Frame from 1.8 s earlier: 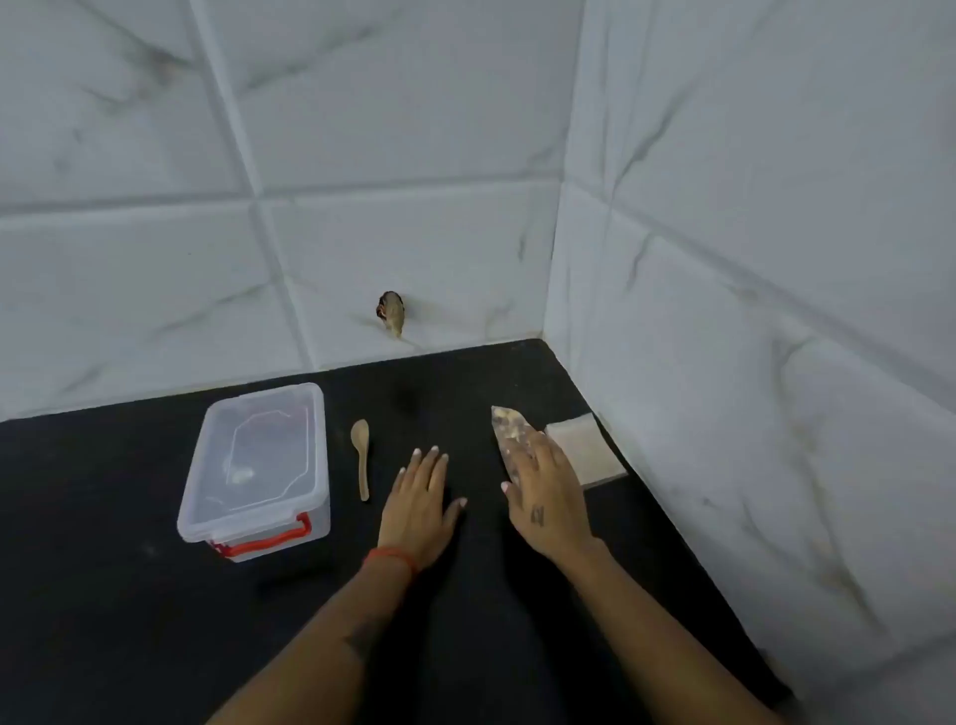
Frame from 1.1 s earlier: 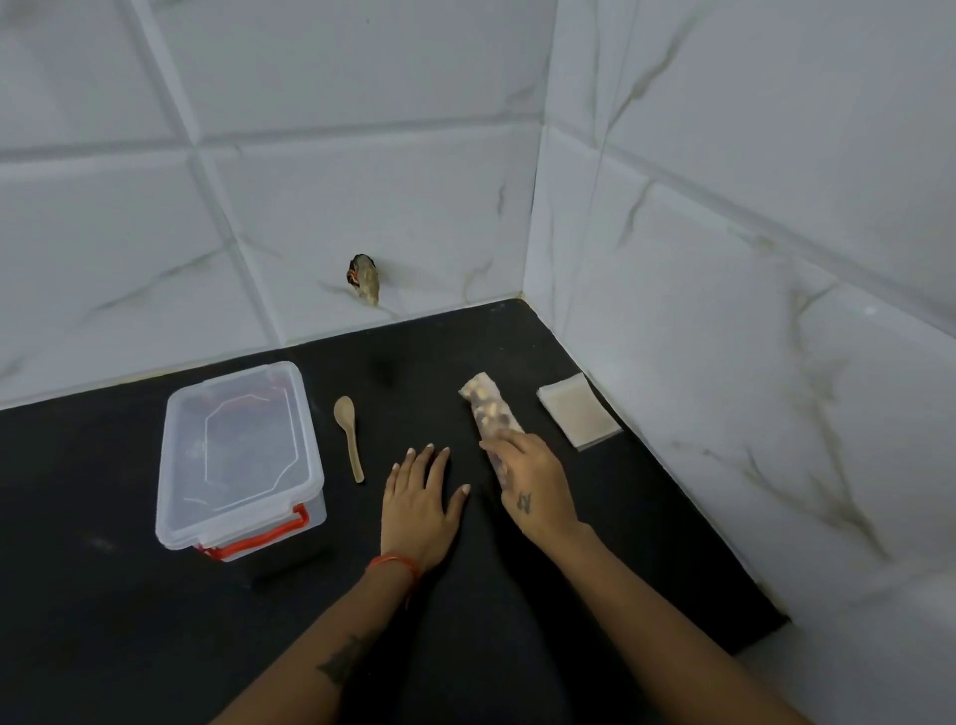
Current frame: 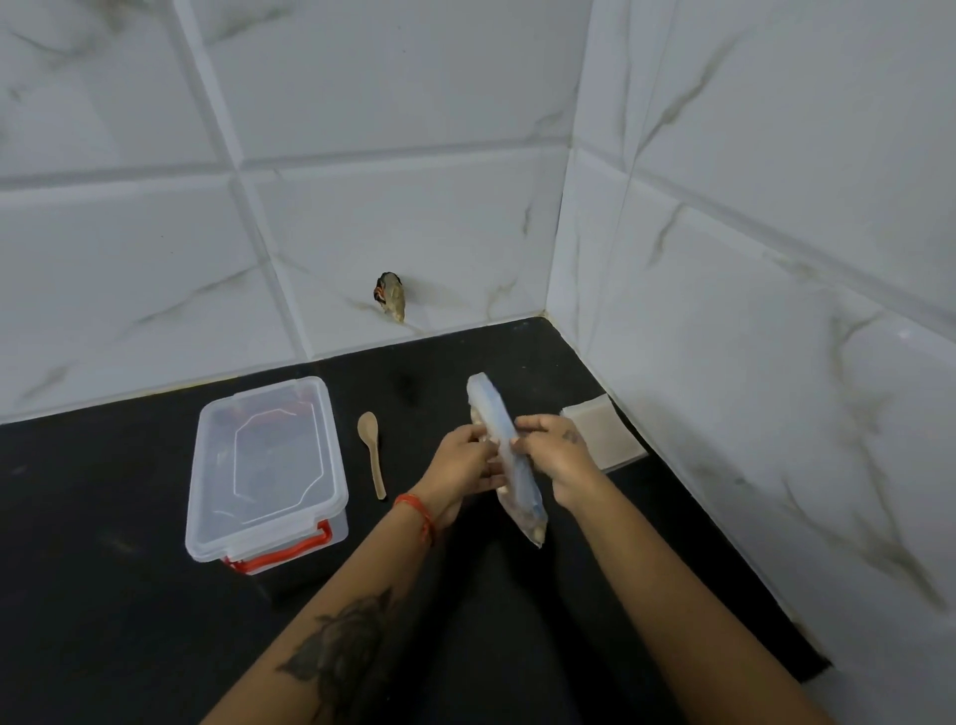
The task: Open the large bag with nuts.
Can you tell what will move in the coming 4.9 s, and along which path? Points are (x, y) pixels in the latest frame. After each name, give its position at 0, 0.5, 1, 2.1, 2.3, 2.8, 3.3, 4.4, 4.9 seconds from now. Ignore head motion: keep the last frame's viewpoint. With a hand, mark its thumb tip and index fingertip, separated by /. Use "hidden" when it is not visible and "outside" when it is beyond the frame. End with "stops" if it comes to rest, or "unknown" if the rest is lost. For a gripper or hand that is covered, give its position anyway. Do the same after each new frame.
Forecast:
large zip bag of nuts: (508, 460) (513, 454) (510, 449) (509, 433) (509, 429) (501, 432) (498, 427) (500, 436) (505, 442)
left hand: (499, 447)/(507, 437) (499, 423)/(488, 402) (485, 398)/(493, 388) (446, 389)/(454, 389) (465, 388)/(461, 379) (453, 354)/(465, 338) (470, 341)/(468, 344) (446, 381)/(431, 399) (458, 402)/(462, 420)
right hand: (511, 442)/(511, 423) (510, 420)/(521, 392) (502, 412)/(503, 399) (554, 378)/(565, 377) (522, 365)/(543, 343) (498, 347)/(504, 338) (501, 340)/(499, 345) (542, 367)/(559, 397) (556, 392)/(551, 417)

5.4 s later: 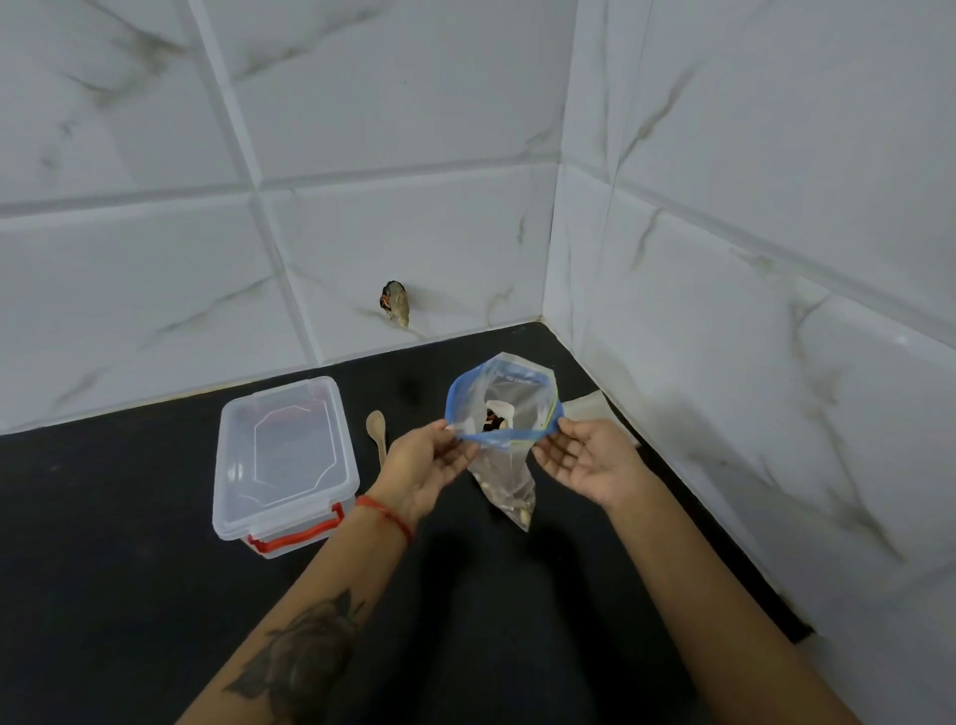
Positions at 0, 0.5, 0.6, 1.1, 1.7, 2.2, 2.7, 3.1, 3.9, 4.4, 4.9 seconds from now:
left hand: (459, 432)/(465, 423) (469, 434)/(480, 428) (479, 436)/(487, 439) (489, 463)/(496, 450) (471, 493)/(476, 459) (468, 371)/(464, 366) (479, 360)/(480, 371) (483, 374)/(491, 385) (447, 403)/(461, 419) (462, 440)/(470, 443) (480, 460)/(489, 454)
right hand: (550, 423)/(542, 423) (548, 419)/(533, 429) (532, 421)/(529, 446) (535, 458)/(530, 439) (558, 463)/(539, 453) (510, 377)/(515, 375) (498, 369)/(504, 379) (500, 375)/(497, 386) (535, 407)/(518, 426) (559, 426)/(548, 433) (531, 447)/(524, 445)

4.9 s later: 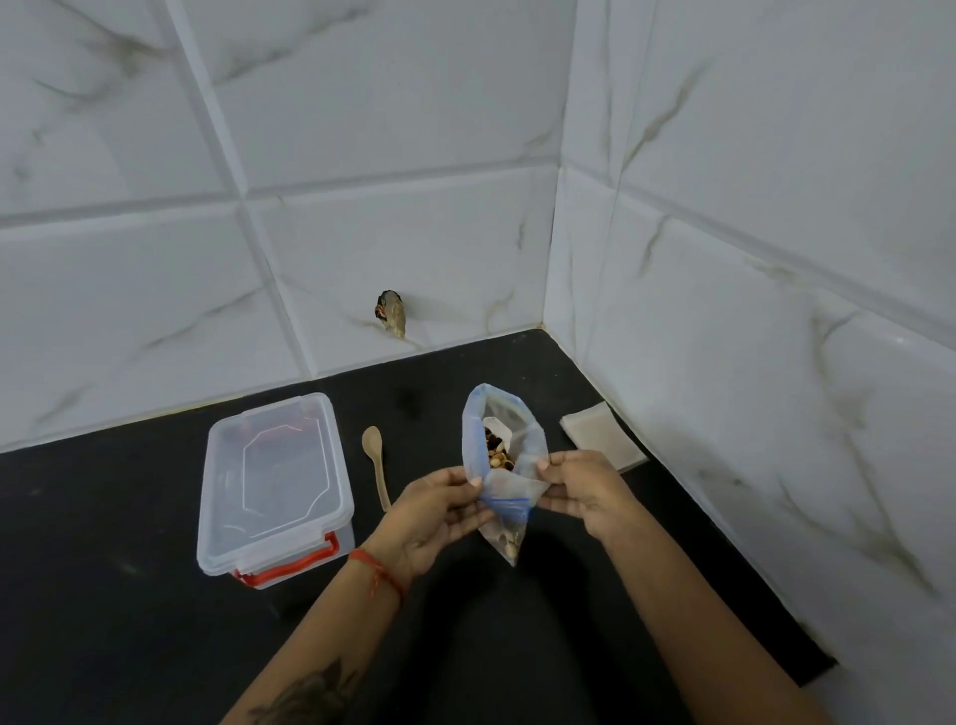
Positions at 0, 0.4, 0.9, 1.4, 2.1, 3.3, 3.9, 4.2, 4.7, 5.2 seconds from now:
left hand: (482, 484)/(491, 477) (472, 509)/(484, 485) (474, 512)/(480, 484) (481, 414)/(469, 397) (476, 407)/(479, 416) (461, 449)/(462, 468) (482, 484)/(475, 497) (478, 500)/(485, 483) (475, 507)/(482, 489) (478, 522)/(479, 502)
right hand: (535, 467)/(528, 465) (525, 493)/(530, 489) (544, 514)/(529, 487) (517, 414)/(529, 408) (498, 398)/(493, 418) (523, 458)/(538, 468) (521, 471)/(543, 498) (530, 492)/(530, 488) (538, 502)/(528, 485) (538, 526)/(523, 499)

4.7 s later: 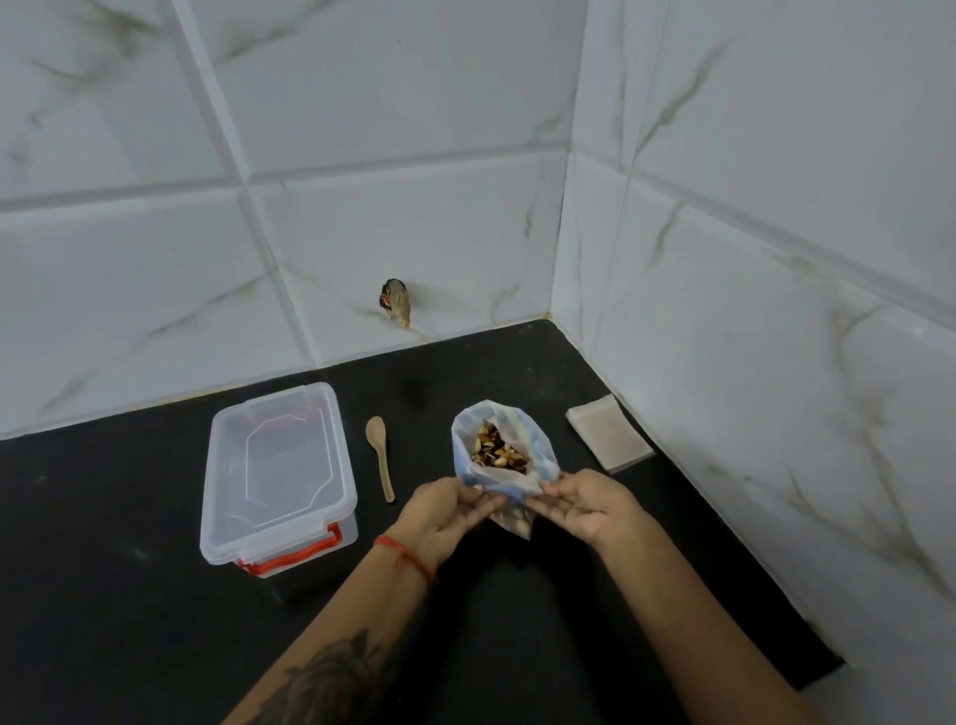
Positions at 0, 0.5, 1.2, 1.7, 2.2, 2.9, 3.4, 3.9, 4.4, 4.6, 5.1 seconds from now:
large zip bag of nuts: (503, 457) (508, 472) (506, 477) (504, 484) (509, 486) (509, 479) (509, 480) (516, 481) (518, 468) stops
left hand: (479, 500)/(486, 482) (481, 515)/(483, 494) (469, 437)/(478, 442) (483, 406)/(485, 403) (479, 412)/(491, 425) (471, 433)/(480, 448) (489, 443)/(467, 459) (479, 481)/(483, 478) (503, 497)/(504, 488) (501, 502)/(503, 494) (510, 503)/(513, 494)
right hand: (543, 495)/(533, 478) (542, 519)/(528, 492) (525, 418)/(517, 425) (499, 411)/(500, 416) (502, 414)/(497, 429) (540, 430)/(540, 448) (532, 445)/(559, 447) (553, 460)/(551, 481) (537, 490)/(539, 483) (537, 483)/(537, 492) (549, 511)/(536, 500)

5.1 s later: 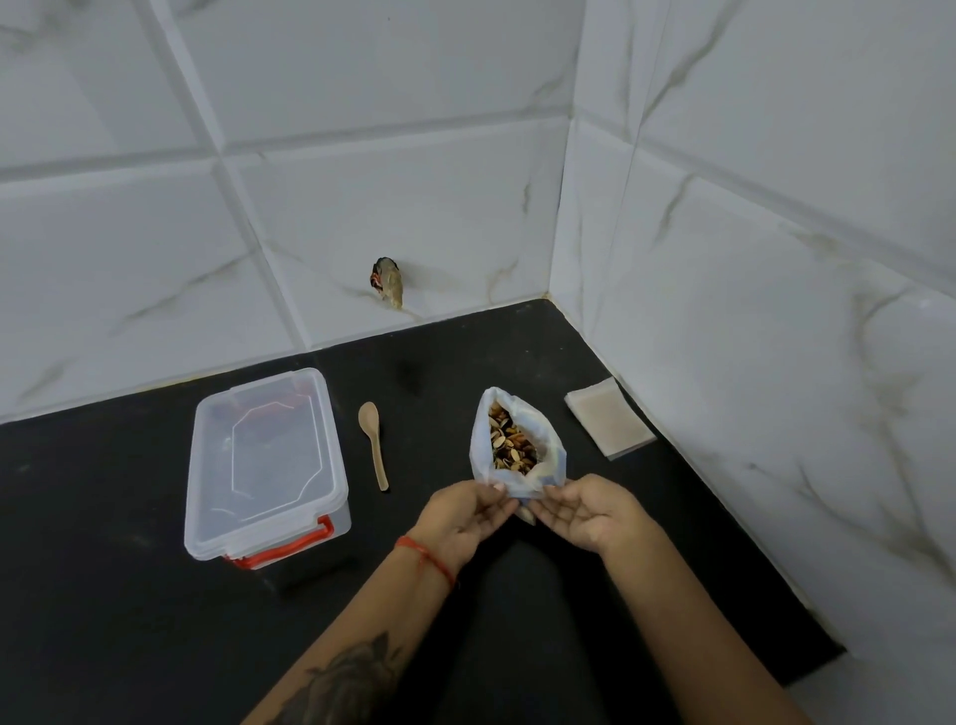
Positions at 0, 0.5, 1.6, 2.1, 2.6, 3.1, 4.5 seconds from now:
large zip bag of nuts: (515, 448) (516, 459) (514, 471) (517, 477) (526, 472) (514, 468) (524, 467)
left hand: (507, 492)/(510, 483) (505, 502)/(479, 492) (476, 462)/(461, 457) (466, 455)/(467, 456) (492, 426)/(504, 415) (499, 469)/(519, 401) (523, 487)/(506, 439)
right hand: (547, 500)/(534, 488) (548, 485)/(554, 487) (553, 432)/(560, 438) (548, 426)/(551, 438) (530, 404)/(527, 411) (514, 482)/(517, 449) (551, 486)/(551, 450)

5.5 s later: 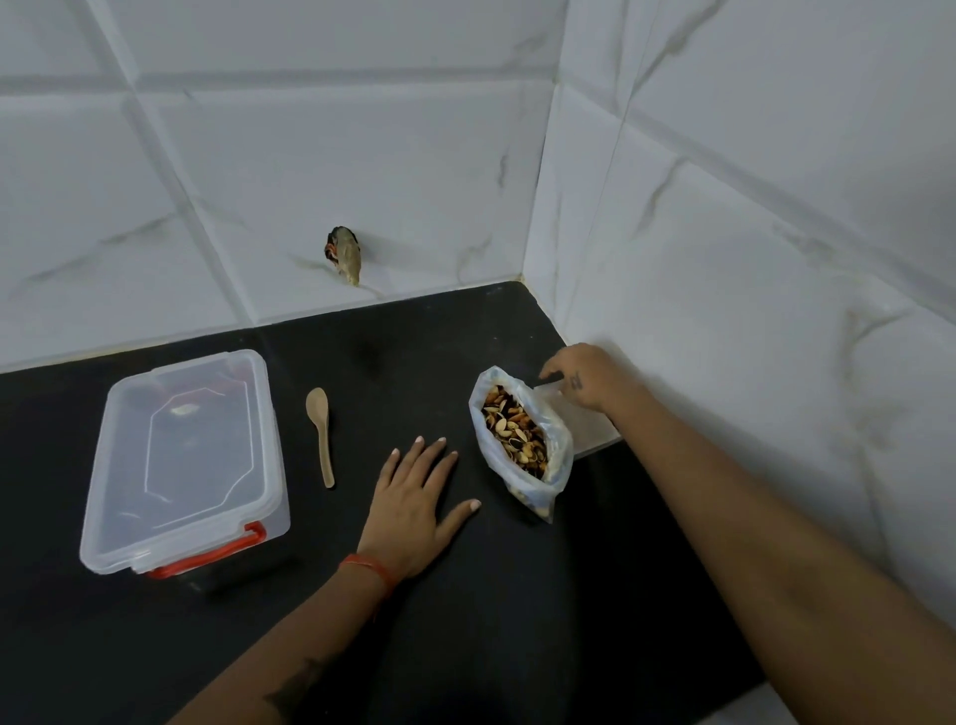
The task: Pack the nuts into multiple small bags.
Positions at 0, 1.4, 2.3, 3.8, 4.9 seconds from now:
wooden spoon: (321, 433) (321, 433) (315, 436) (543, 466) (543, 466)
small clear zip bag: (583, 419) (451, 492) (418, 537) (436, 529) (458, 494)
left hand: (476, 496)/(455, 448) (392, 531)/(382, 486) (397, 552)/(374, 504) (467, 558)/(413, 472) (453, 478)/(457, 487)
right hand: (569, 387)/(542, 377) (453, 434)/(430, 436) (313, 442)/(317, 417) (457, 477)/(441, 449) (452, 491)/(462, 469)

